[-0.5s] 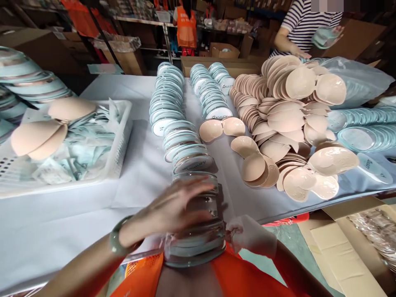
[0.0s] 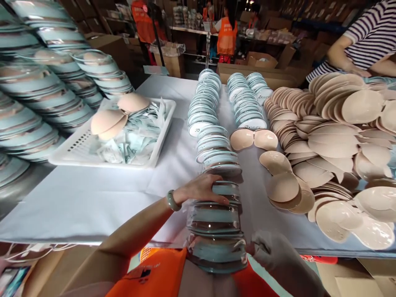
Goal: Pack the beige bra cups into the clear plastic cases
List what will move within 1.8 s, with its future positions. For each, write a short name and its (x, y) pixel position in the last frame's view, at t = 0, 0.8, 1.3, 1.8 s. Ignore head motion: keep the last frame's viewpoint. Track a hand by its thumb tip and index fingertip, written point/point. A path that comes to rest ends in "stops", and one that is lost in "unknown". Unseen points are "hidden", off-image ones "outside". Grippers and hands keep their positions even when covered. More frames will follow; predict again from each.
left hand: (228, 202)/(224, 187) (225, 205)/(224, 187) (224, 205)/(222, 188) (224, 196)/(222, 177)
right hand: (240, 244)/(253, 259) (241, 244)/(243, 261) (247, 259)/(245, 258) unknown

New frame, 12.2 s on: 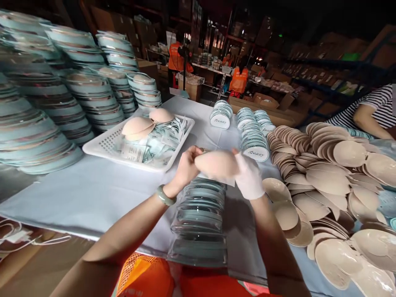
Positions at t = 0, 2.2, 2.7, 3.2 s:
beige bra cup pair: hidden hidden (296, 199) (205, 183)

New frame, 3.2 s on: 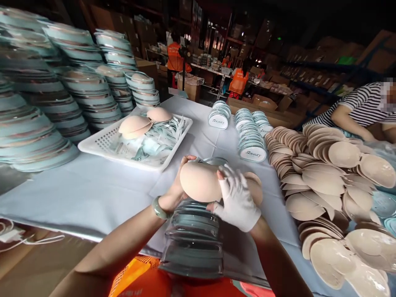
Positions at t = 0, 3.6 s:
row of clear plastic cases: (196, 227) (203, 219)
left hand: (202, 166)/(194, 159) (200, 244)/(198, 221)

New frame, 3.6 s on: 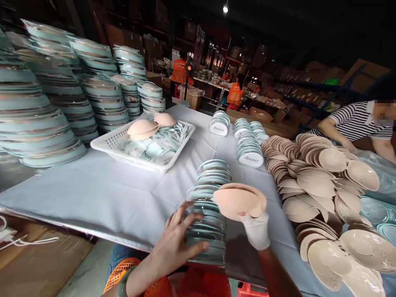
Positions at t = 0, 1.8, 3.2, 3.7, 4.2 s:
row of clear plastic cases: (208, 210) (216, 206) (209, 207) (209, 207) (206, 199)
stack of beige bra cups: hidden (289, 222) (264, 197) stops
beige bra cup pair: hidden hidden hidden (206, 190) (223, 242)
left hand: (204, 236)/(202, 215) (193, 229)/(196, 202) (208, 157)/(204, 164) (208, 171)/(200, 157) (194, 247)/(203, 217)

